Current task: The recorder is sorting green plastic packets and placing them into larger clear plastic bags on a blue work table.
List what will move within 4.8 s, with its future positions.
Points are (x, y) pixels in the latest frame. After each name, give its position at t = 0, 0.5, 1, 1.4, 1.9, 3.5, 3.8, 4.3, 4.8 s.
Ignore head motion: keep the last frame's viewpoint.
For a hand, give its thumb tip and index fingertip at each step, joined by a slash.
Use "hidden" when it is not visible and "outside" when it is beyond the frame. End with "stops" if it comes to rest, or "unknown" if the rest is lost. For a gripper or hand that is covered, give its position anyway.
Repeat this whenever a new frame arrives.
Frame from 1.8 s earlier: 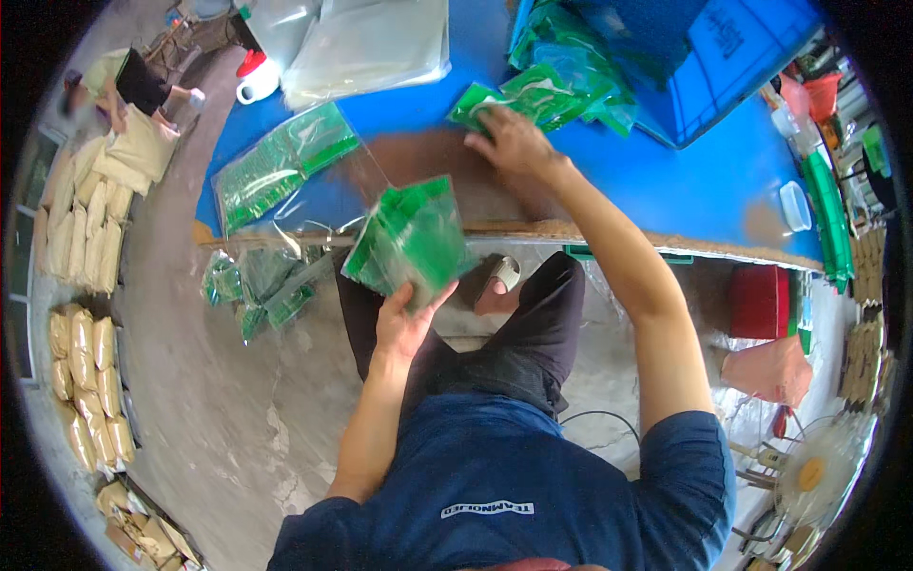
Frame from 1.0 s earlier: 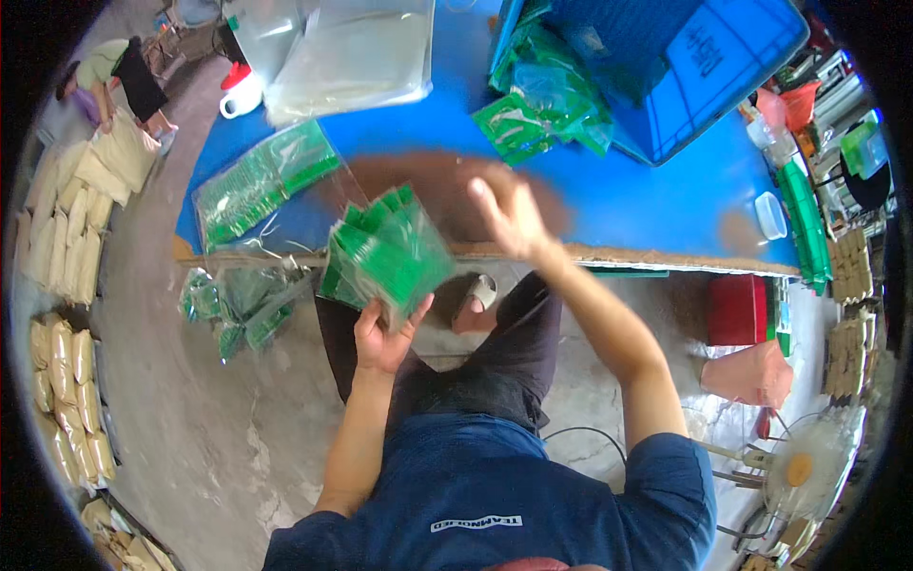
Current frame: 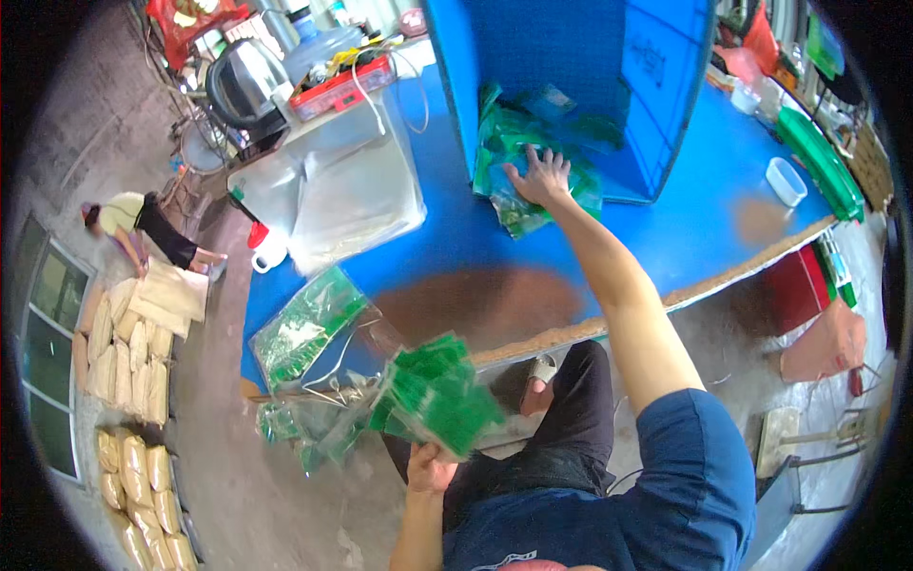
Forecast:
stack of green plastic packets: (435, 395) (442, 385) (416, 398) (416, 411) (415, 419) (442, 380) (421, 387) (434, 401) (429, 407)
pile of loose green packets: (535, 171) (527, 216) (507, 246) stops
left hand: (436, 448)/(432, 407) (423, 424)/(436, 402) (405, 436)/(425, 408) (406, 453)/(422, 419) (408, 464)/(419, 422) (430, 415)/(437, 392) (399, 408)/(429, 371) (414, 451)/(429, 414) (412, 450)/(428, 422)
right hand: (506, 170)/(528, 145) (538, 246)/(524, 205) (484, 359)/(489, 305) (478, 367)/(462, 339) (477, 348)/(461, 328) (530, 276)/(526, 253) (480, 336)/(480, 335) (500, 282)/(494, 268) (503, 270)/(506, 248)

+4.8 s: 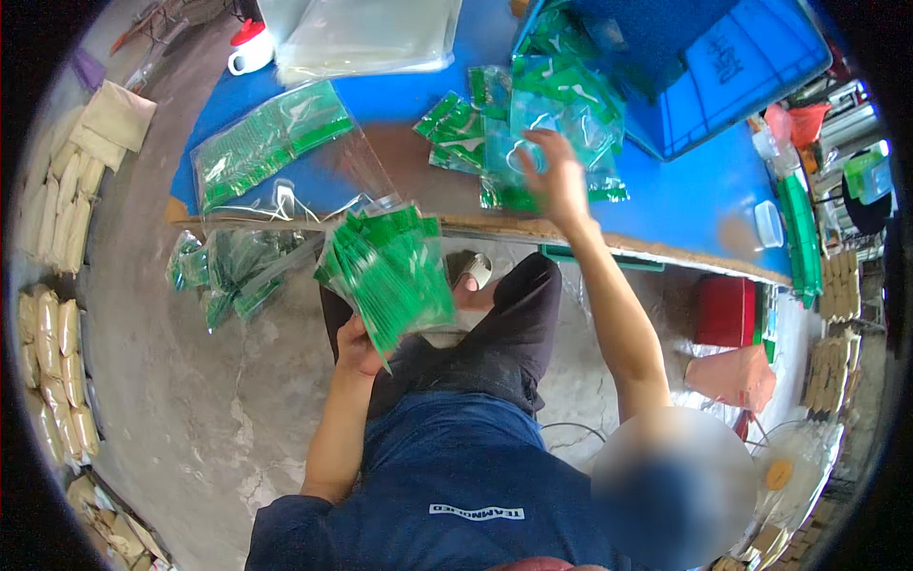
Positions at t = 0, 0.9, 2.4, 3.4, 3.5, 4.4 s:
stack of green plastic packets: (385, 274) (367, 282) (439, 145) (468, 155) (443, 167) (450, 239)
left hand: (355, 320)/(379, 291) (334, 324)/(356, 300) (437, 199)/(398, 113) (469, 213)/(456, 148) (460, 221)/(449, 156) (422, 233)/(421, 206)
right hand: (517, 155)/(528, 136) (474, 158)/(501, 114) (439, 203)/(476, 120) (462, 220)/(480, 155) (457, 230)/(480, 166) (455, 271)/(507, 196)

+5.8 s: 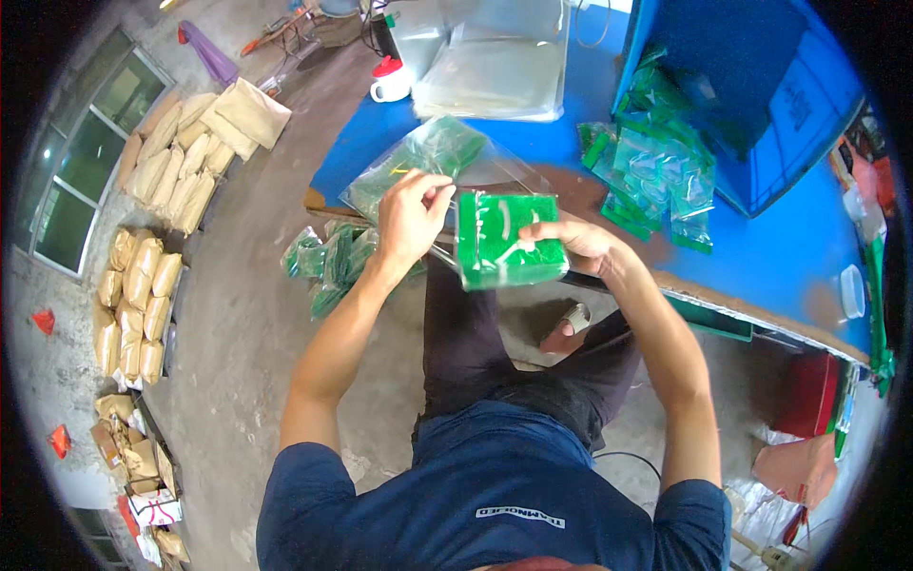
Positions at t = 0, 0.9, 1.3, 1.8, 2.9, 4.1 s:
stack of green plastic packets: (508, 240) (468, 181) (471, 202) (464, 217) hidden hidden
large clear bag of green packets: (435, 174) (477, 202) (486, 192) (485, 204) (505, 207) (411, 170)
left hand: (449, 189)/(447, 180) (397, 158)/(387, 151) (430, 160)/(428, 146) (439, 211)/(435, 154) (507, 206)/(512, 151) (531, 264)/(534, 263)
right hand: (524, 230)/(505, 219) (471, 161)/(498, 166) (491, 176)/(524, 178) (517, 190)/(530, 190) (536, 287)/(524, 266) (570, 283)/(574, 237)

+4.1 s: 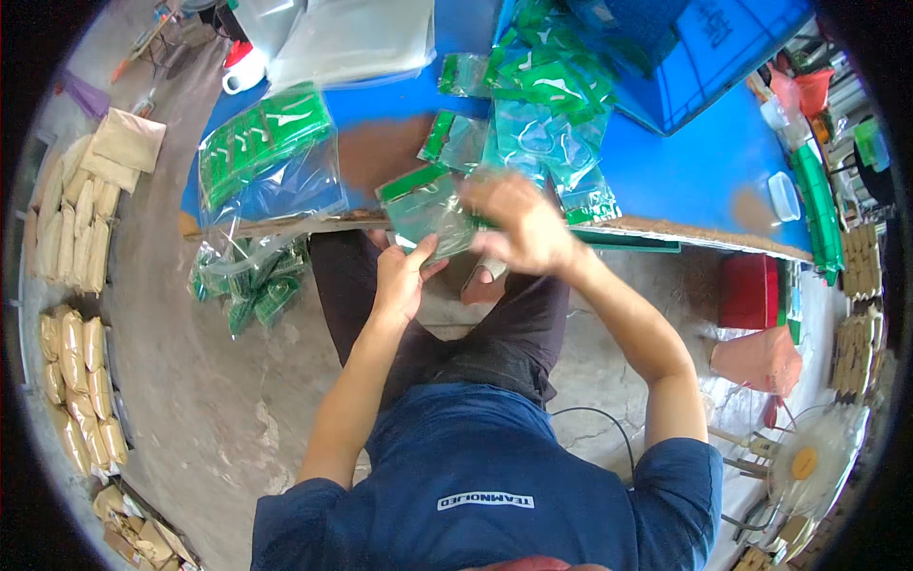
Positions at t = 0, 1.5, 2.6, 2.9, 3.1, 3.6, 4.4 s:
stack of green plastic packets: (425, 211) (383, 239) (384, 227) (415, 237) (429, 222) (431, 221) (435, 264)
left hand: (429, 233)/(433, 229) (389, 269)/(391, 253) (396, 251)/(395, 230) (418, 259)/(425, 239) (438, 250)/(439, 233) (435, 253)/(434, 229) (445, 309)/(441, 262)
right hand: (475, 247)/(471, 194) (427, 171)/(450, 135) (446, 224)/(430, 198) (528, 182)/(556, 158) (482, 223)/(479, 207) (522, 91)/(531, 80) (526, 169)/(513, 160)

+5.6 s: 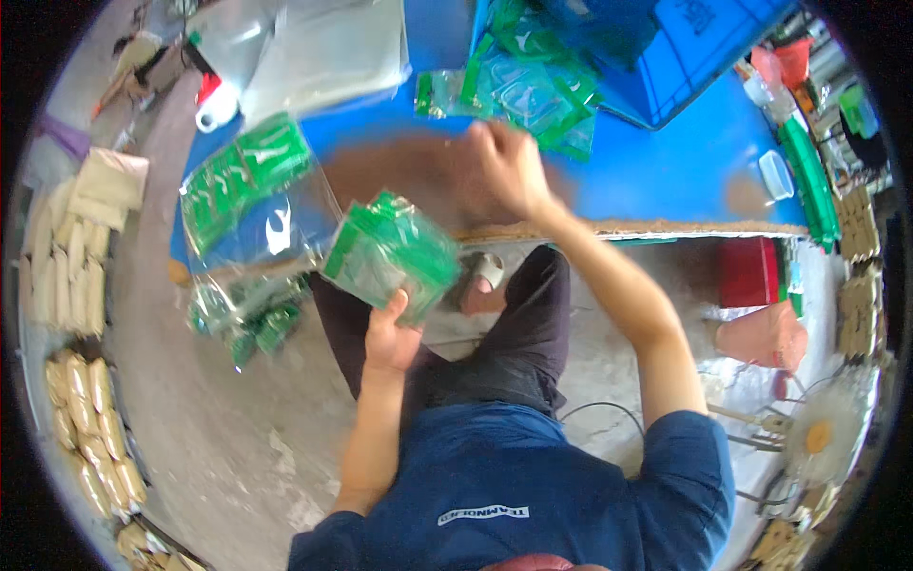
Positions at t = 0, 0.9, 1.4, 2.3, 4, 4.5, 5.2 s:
stack of green plastic packets: (391, 257) (396, 273) (396, 267) (417, 244) (380, 280) (378, 263) (377, 270)
pile of loose green packets: (528, 89) (528, 89) (528, 89) (528, 89) (528, 89) (527, 118) (495, 135)
left hand: (398, 292)/(402, 263) (387, 307)/(402, 279) (391, 315)/(400, 280) (410, 290)/(427, 254) (376, 309)/(388, 284) (385, 292)/(387, 269) (383, 307)/(383, 274)
right hand: (472, 129)/(475, 140) (496, 236)/(476, 199) (460, 236)/(464, 208) (491, 244)/(502, 231) (425, 234)/(424, 184) (507, 136)/(525, 116) (461, 255)/(427, 240)

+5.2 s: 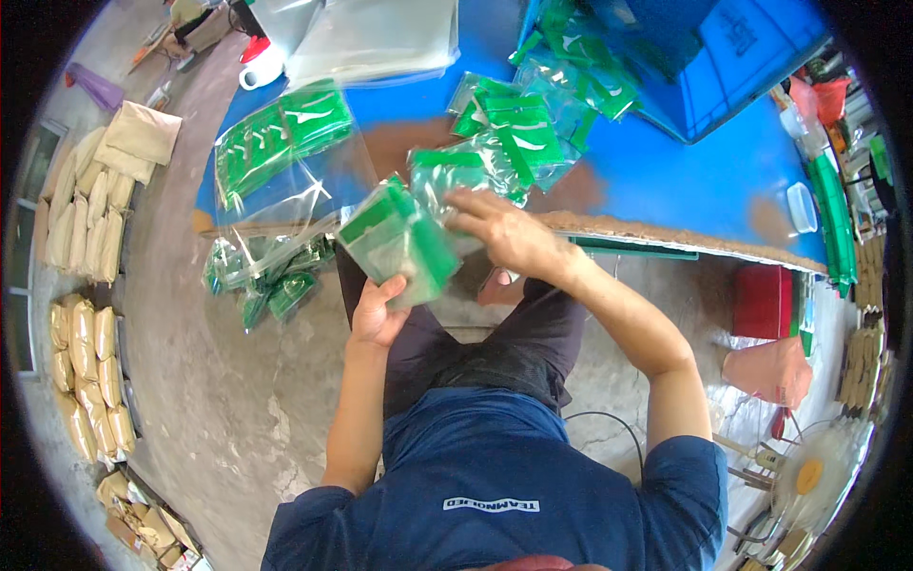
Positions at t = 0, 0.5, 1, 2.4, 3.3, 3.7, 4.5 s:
stack of green plastic packets: (398, 243) (377, 248) (376, 256) (413, 239) (407, 245) (384, 245) (415, 232)
green plastic packet: hidden hidden hidden (491, 115) (491, 115) (445, 203) hidden
left hand: (400, 279)/(403, 248) (377, 284)/(378, 254) (367, 303)/(380, 269) (399, 276)/(409, 248) (386, 300)/(405, 267) (375, 296)/(390, 260) (407, 273)/(410, 245)
right hand: (483, 237)/(451, 217) (442, 242)/(430, 214) (469, 212)/(462, 195) (508, 192)/(533, 157) (461, 221)/(460, 217) (474, 210)/(471, 204) (471, 115)/(489, 99)

